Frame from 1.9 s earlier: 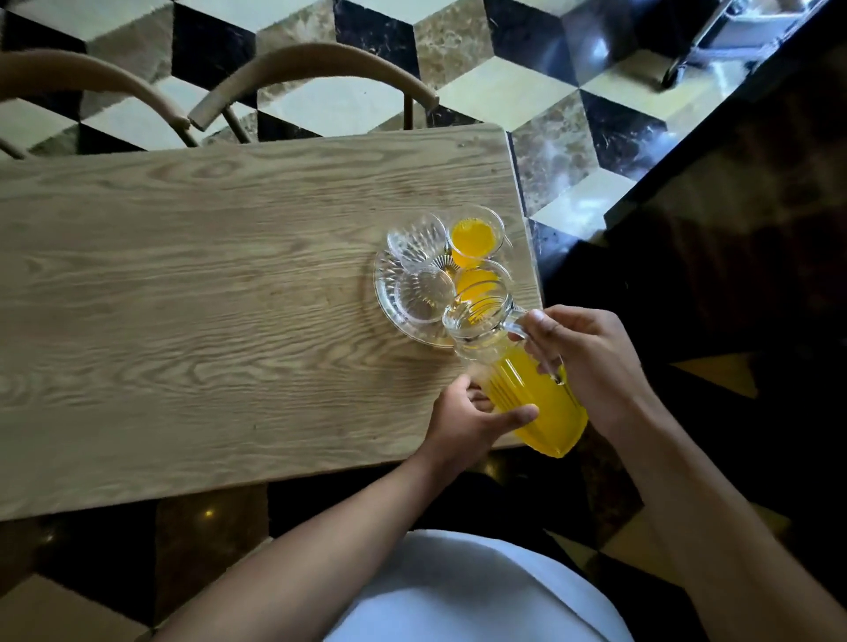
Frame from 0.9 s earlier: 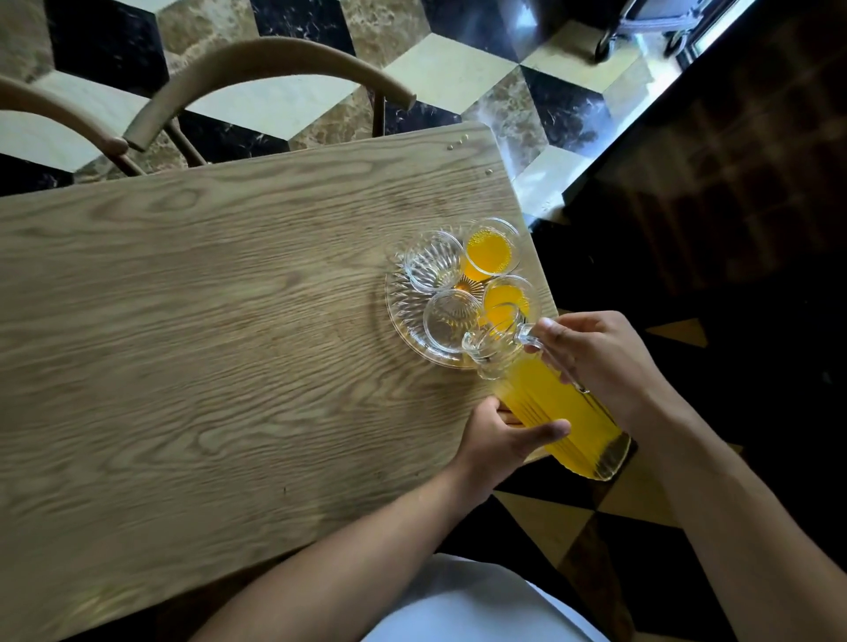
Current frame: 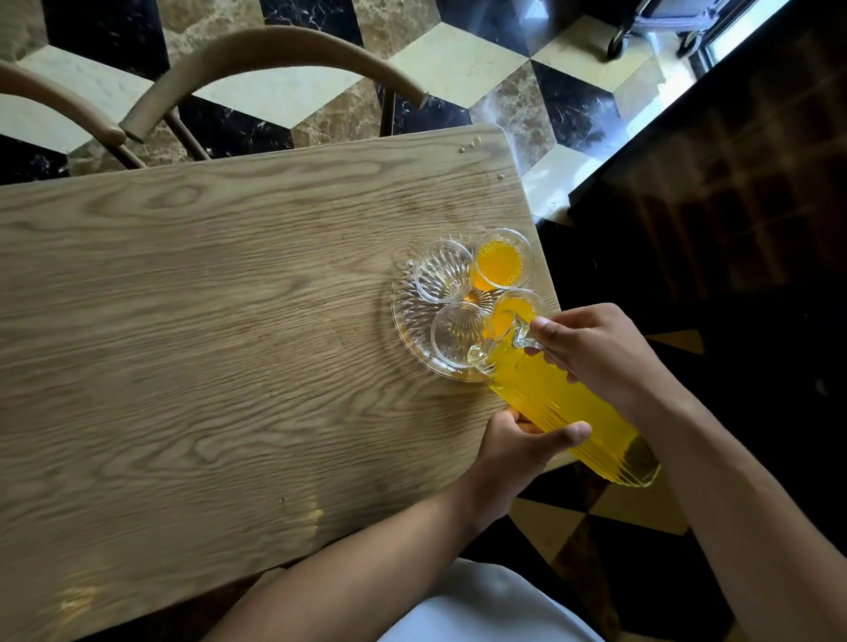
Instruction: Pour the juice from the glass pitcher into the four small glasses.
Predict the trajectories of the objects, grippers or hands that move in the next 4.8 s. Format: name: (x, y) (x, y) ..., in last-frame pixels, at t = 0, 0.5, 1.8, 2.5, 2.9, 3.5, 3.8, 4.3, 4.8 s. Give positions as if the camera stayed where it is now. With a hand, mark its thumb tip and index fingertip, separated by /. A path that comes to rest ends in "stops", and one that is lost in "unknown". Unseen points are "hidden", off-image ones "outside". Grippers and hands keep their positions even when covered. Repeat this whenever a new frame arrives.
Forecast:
ribbed glass pitcher: (562, 405) (561, 401) (565, 408) (564, 410) (564, 411) (559, 397) (566, 388) (575, 354) (566, 325)
left hand: (592, 431)/(564, 422) (588, 428)/(566, 418) (588, 435)/(574, 418) (593, 432)/(570, 424) (589, 431)/(562, 423) (591, 425)/(554, 420) (588, 419)/(550, 406) (597, 380)/(546, 378) (588, 347)/(533, 358)
right hand: (529, 315)/(524, 348) (524, 308)/(520, 343) (519, 310)/(517, 342) (519, 310)/(516, 342) (518, 310)/(516, 344) (527, 306)/(520, 341) (542, 296)/(536, 334) (545, 253)/(550, 295) (525, 225)/(520, 257)

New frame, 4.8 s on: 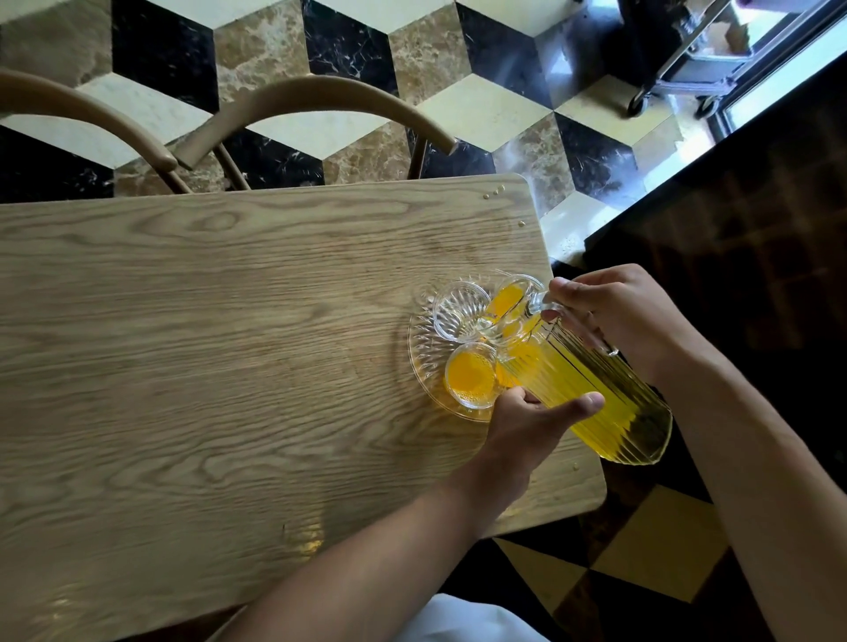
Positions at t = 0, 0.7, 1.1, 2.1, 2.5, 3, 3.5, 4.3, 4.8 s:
ribbed glass pitcher: (581, 376) (570, 365) (570, 363) (563, 357) (568, 359) (572, 359) (569, 350) (552, 330) (545, 327)
left hand: (601, 400)/(545, 404) (600, 379)/(547, 391) (599, 376)/(550, 390) (589, 367)/(551, 387) (594, 369)/(559, 388) (599, 370)/(569, 389) (601, 351)/(575, 382) (597, 325)/(583, 360) (585, 321)/(576, 356)
right hand: (546, 278)/(540, 307) (531, 266)/(527, 297) (524, 264)/(524, 298) (507, 262)/(511, 293) (507, 267)/(512, 297) (506, 267)/(513, 294) (494, 259)/(506, 291) (466, 260)/(484, 283) (464, 257)/(480, 282)

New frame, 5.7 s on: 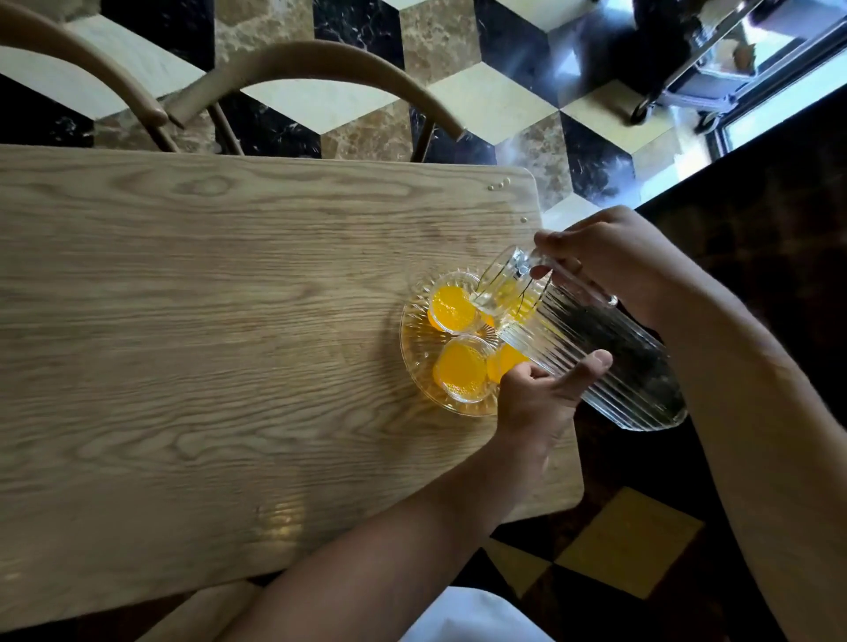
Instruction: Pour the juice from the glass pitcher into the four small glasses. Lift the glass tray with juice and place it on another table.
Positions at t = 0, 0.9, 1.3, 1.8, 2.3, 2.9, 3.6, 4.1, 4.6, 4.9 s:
ribbed glass pitcher: (582, 344) (602, 451) (449, 468) (292, 356) (317, 347) (299, 344) (300, 348) (295, 357) stops
left hand: (617, 353)/(561, 380) (618, 511)/(531, 428) (455, 513)/(372, 412) (313, 420)/(261, 327) (306, 395)/(295, 315) (295, 403)/(292, 326) (296, 406)/(275, 317) (287, 459)/(225, 377) (398, 518)/(355, 462) (432, 464)/(407, 420)
right hand: (537, 237)/(534, 267) (683, 356)/(646, 410) (473, 395)/(509, 520) (296, 408)/(296, 426) (314, 421)/(309, 407) (290, 429)/(286, 411) (302, 434)/(298, 410) (427, 469)/(424, 430) (594, 502)/(579, 463) (610, 456)/(602, 429)

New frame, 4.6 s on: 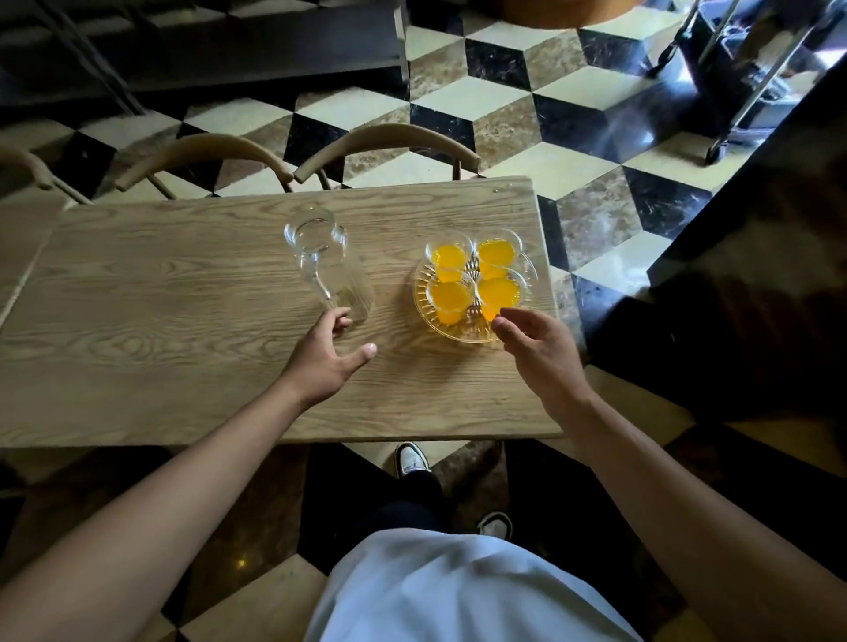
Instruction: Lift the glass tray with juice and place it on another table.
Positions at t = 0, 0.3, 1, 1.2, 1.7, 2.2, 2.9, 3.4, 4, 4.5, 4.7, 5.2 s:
round glass tray with four glasses: (471, 291) (471, 291) (471, 291) (471, 291) (475, 288) (474, 290) (476, 291) (479, 304) (484, 329) (469, 359) (461, 381) (397, 451)
left hand: (370, 350)/(349, 314) (403, 327)/(391, 302) (406, 302)/(406, 296) (412, 292)/(408, 294) (421, 285)/(415, 288) (422, 292)/(419, 291) (416, 294)/(421, 293) (416, 304)/(421, 303) (418, 328)/(419, 326) (393, 367)/(399, 366) (381, 409)/(390, 401) (332, 501)/(329, 505)
right hand: (494, 319)/(497, 308) (528, 310)/(534, 303) (526, 286)/(535, 286) (536, 284)/(544, 285) (526, 277)/(531, 291) (525, 282)/(530, 290) (527, 283)/(531, 292) (533, 295)/(537, 304) (539, 321)/(544, 331) (531, 341)/(536, 353) (519, 354)/(527, 362) (444, 397)/(454, 405)

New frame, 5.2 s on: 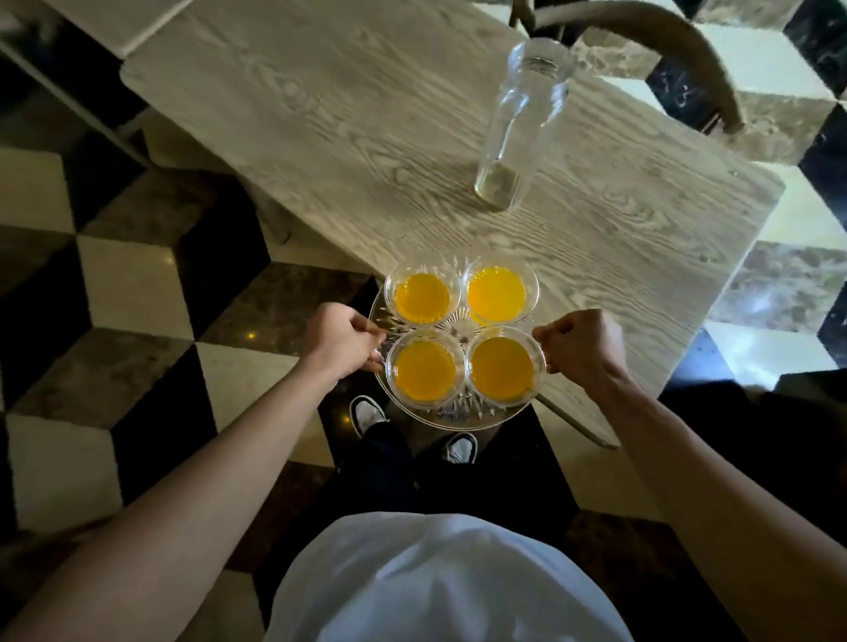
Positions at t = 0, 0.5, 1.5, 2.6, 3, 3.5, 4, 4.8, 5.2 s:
round glass tray with four glasses: (459, 342) (322, 326) (71, 265) outside outside outside outside outside outside
left hand: (378, 337)/(375, 338) (230, 352)/(233, 350) (2, 335)/(8, 328) outside outside outside outside outside outside
right hand: (537, 330)/(541, 343) (385, 293)/(390, 303) (117, 204)/(123, 212) outside outside outside outside outside outside

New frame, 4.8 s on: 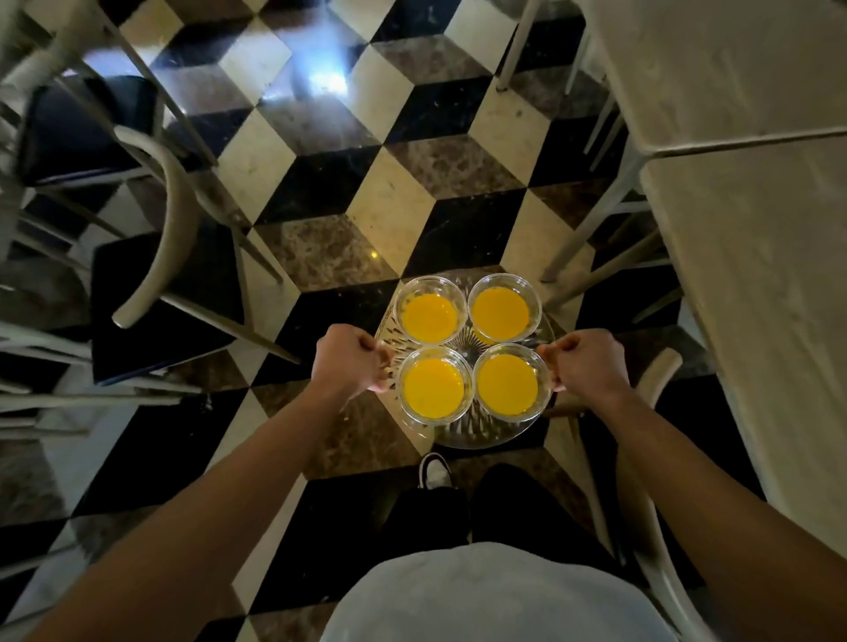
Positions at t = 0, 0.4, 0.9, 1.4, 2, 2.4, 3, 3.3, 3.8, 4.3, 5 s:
round glass tray with four glasses: (467, 357) (453, 271) (474, 155) (493, 70) outside outside outside outside outside outside outside
left hand: (384, 358)/(381, 358) (370, 275)/(374, 277) (404, 154)/(402, 158) (425, 70)/(428, 71) outside outside outside outside outside outside outside
right hand: (544, 346)/(547, 359) (522, 261)/(523, 267) (538, 144)/(540, 147) (551, 64)/(550, 69) outside/(563, 3) outside outside outside outside outside outside

